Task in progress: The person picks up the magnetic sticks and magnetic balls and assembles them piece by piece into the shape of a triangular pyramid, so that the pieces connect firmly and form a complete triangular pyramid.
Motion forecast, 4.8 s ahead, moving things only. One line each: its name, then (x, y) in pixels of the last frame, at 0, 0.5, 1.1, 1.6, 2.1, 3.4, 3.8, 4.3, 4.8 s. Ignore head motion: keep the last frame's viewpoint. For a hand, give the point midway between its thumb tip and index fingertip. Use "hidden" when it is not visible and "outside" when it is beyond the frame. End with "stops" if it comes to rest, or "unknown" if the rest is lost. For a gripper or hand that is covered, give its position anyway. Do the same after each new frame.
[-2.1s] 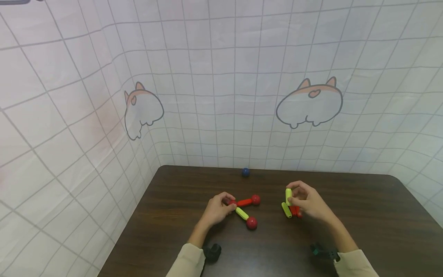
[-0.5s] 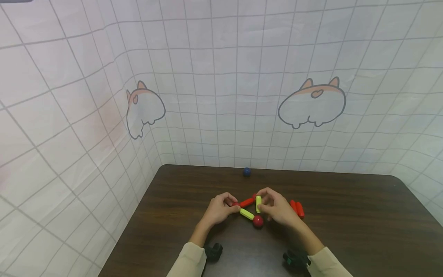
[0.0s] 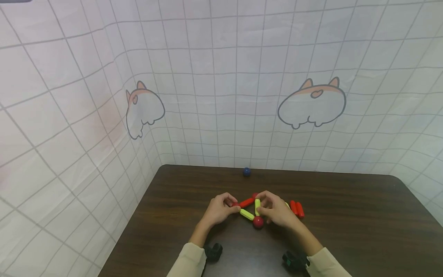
red magnetic ball: (255, 196) (256, 196) (256, 197) (257, 198) (254, 195) (249, 190) stops
red magnetic ball: (258, 222) (259, 222) (259, 222) (260, 222) (261, 219) (262, 210) stops
right hand: (254, 201) (256, 203) (256, 204) (257, 204) (258, 203) (283, 190) (294, 199) (298, 198) (299, 198)

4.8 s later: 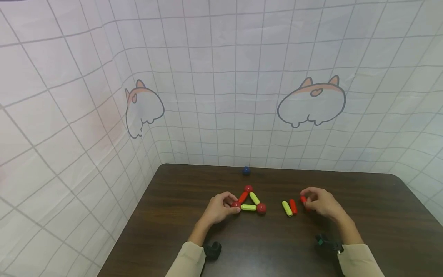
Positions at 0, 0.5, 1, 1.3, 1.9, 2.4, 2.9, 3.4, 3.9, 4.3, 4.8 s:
red magnetic ball: (236, 205) (236, 205) (236, 205) (236, 205) (236, 205) (236, 205) (236, 205) (238, 211) (240, 215) (241, 218) (243, 220)
red magnetic ball: (248, 189) (248, 189) (249, 189) (248, 189) (248, 188) (248, 188) (247, 188) (239, 189) (237, 191) (236, 195) (234, 198)
red magnetic stick: (243, 197) (243, 197) (242, 198) (242, 198) (243, 197) (242, 197) (242, 197) (238, 199) (238, 200) (238, 204) (237, 204)
red magnetic stick: (304, 202) (295, 192) (281, 194) (273, 197) (266, 197) (263, 199) (263, 197) (261, 194) stops
right hand: (298, 197) (290, 189) (277, 190) (269, 193) (262, 195) (260, 198) (262, 195) (279, 187) (288, 198) stops

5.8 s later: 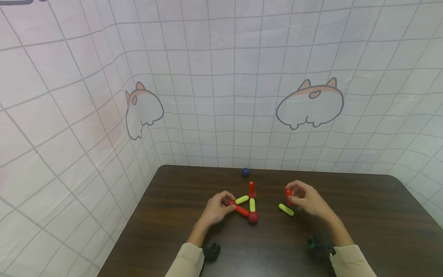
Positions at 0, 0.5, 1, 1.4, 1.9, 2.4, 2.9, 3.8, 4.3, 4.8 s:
red magnetic ball: (253, 219) (257, 217) (257, 216) (258, 216) (258, 217) (260, 217) (262, 216) (264, 212) stops
red magnetic ball: (230, 203) (232, 205) (233, 206) (233, 206) (234, 207) (235, 208) (236, 210) (245, 227) (250, 230) (251, 231)
red magnetic ball: (253, 195) (252, 194) (252, 194) (251, 194) (251, 195) (250, 195) (248, 195) (241, 203) (240, 207) (239, 208)
red magnetic stick: (242, 211) (245, 212) (246, 212) (246, 212) (247, 212) (248, 213) (249, 213) (255, 219) stops
yellow magnetic stick: (242, 200) (242, 200) (243, 201) (243, 201) (243, 202) (243, 202) (242, 203) (243, 213) (245, 217) (244, 219)
red magnetic stick: (251, 188) (251, 186) (251, 186) (250, 186) (250, 187) (249, 187) (248, 187) (240, 196) (239, 200) (237, 202)
red magnetic stick: (289, 196) (273, 199) (263, 202) (260, 206) (260, 206) (260, 207) (262, 206) stops
right hand: (284, 191) (268, 194) (259, 198) (256, 202) (256, 205) (256, 208) (258, 208) (261, 208) (261, 207) (270, 197)

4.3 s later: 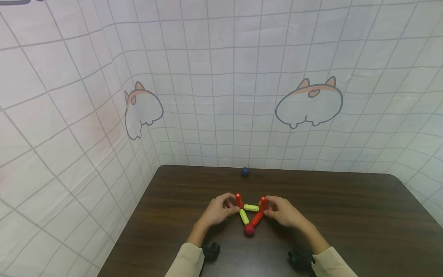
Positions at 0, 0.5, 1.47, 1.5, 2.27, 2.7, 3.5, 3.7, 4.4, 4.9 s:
red magnetic ball: (264, 210) (263, 210) (260, 206) (260, 206) (259, 204) (261, 200) hidden hidden (259, 201) (258, 193)
red magnetic ball: (249, 229) (251, 230) (248, 227) (248, 227) (248, 225) (251, 220) (251, 219) (251, 220) (251, 220) (255, 217)
red magnetic stick: (258, 219) (258, 220) (254, 216) (254, 216) (254, 213) (256, 209) hidden hidden (257, 209) (257, 202)
yellow magnetic stick: (251, 208) (250, 208) (247, 205) (247, 205) (246, 203) (248, 200) stops
yellow magnetic stick: (244, 217) (244, 218) (241, 214) (241, 214) (241, 213) (243, 209) (244, 208) stops
yellow magnetic stick: hidden hidden (285, 207) (285, 207) (279, 201) (272, 197) (255, 205) (253, 207) (251, 209) (255, 206)
red magnetic stick: (264, 202) (263, 202) (259, 199) (259, 199) (258, 196) (260, 192) (260, 188) stops
right hand: (261, 206) (270, 196) (278, 204) (278, 203) (273, 195) (267, 192) (252, 200) (251, 203) (249, 207) (253, 204)

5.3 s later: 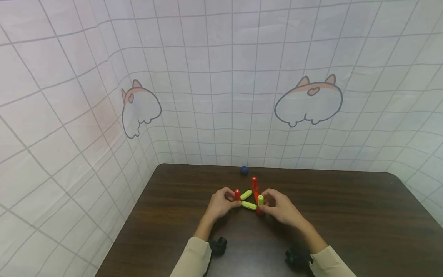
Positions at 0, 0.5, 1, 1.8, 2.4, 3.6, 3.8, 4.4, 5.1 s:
red magnetic ball: (255, 189) (252, 189) (252, 189) (252, 190) (252, 191) (247, 195) (246, 194) (246, 196) (245, 200)
red magnetic ball: (260, 211) (263, 208) (264, 207) (264, 208) (265, 209) (267, 201) (267, 198) (267, 197) (265, 190)
red magnetic ball: (237, 201) (239, 205) (239, 205) (240, 207) (240, 208) (253, 218) (257, 218) (257, 218) (266, 213)
yellow magnetic stick: (246, 195) (246, 195) (247, 195) (249, 195) (249, 197) (249, 201) (249, 202) (251, 205) (255, 206)
yellow magnetic stick: (249, 205) (251, 205) (251, 206) (252, 207) (252, 208) (261, 208) (263, 207) (262, 207) (261, 202)
yellow magnetic stick: (261, 201) (263, 199) (262, 198) (260, 198) (260, 198) (264, 195) (265, 194) (265, 193) (261, 188)
red magnetic stick: (237, 195) (239, 197) (240, 197) (244, 197) (245, 197) (254, 202) (257, 202) (259, 203) (264, 200)
red magnetic stick: (254, 182) (251, 182) (252, 181) (251, 184) (252, 184) (247, 188) (246, 188) (247, 190) (248, 197)
left hand: (237, 197) (238, 199) (240, 199) (242, 199) (243, 200) (251, 208) (254, 209) (244, 190) (247, 196)
right hand: (258, 201) (261, 200) (259, 200) (259, 201) (259, 200) (264, 196) (266, 194) (257, 209) (261, 204)

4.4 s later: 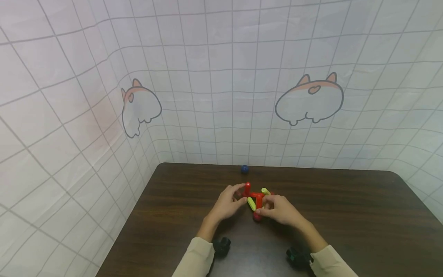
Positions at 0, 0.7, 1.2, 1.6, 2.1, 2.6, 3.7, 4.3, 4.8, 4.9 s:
red magnetic ball: (246, 195) (245, 199) (245, 203) (245, 207) (242, 207) (239, 207) (218, 205) stops
red magnetic ball: (267, 196) (265, 189) (259, 190) (257, 191) (252, 190) (250, 191) (231, 190) stops
red magnetic ball: (258, 217) (267, 212) (269, 209) (269, 209) (266, 209) (264, 210) (244, 208) stops
yellow magnetic stick: (251, 204) (256, 205) (257, 207) (257, 207) (254, 207) (251, 208) (231, 206) stops
yellow magnetic stick: (263, 206) (261, 201) (260, 197) (259, 197) (256, 197) (253, 196) hidden hidden hidden hidden
yellow magnetic stick: (266, 192) (262, 187) (258, 187) (256, 187) (254, 187) (251, 188) (231, 187) stops
red magnetic stick: (260, 202) (265, 199) (265, 199) (264, 198) (261, 199) (259, 200) (238, 198) stops
red magnetic stick: (248, 189) (249, 196) (251, 196) (251, 197) (247, 197) (244, 199) (224, 197) stops
blue magnetic ball: (245, 169) (245, 169) (245, 169) (245, 169) (245, 169) (245, 169) (245, 169) (244, 169) (250, 175) (252, 178)
left hand: (245, 189) (247, 195) (248, 197) (248, 199) (245, 199) (243, 200) (224, 198) stops
right hand: (257, 208) (261, 202) (262, 202) (262, 201) (261, 201) (259, 202) (253, 175) (243, 168) (246, 174) (248, 177)

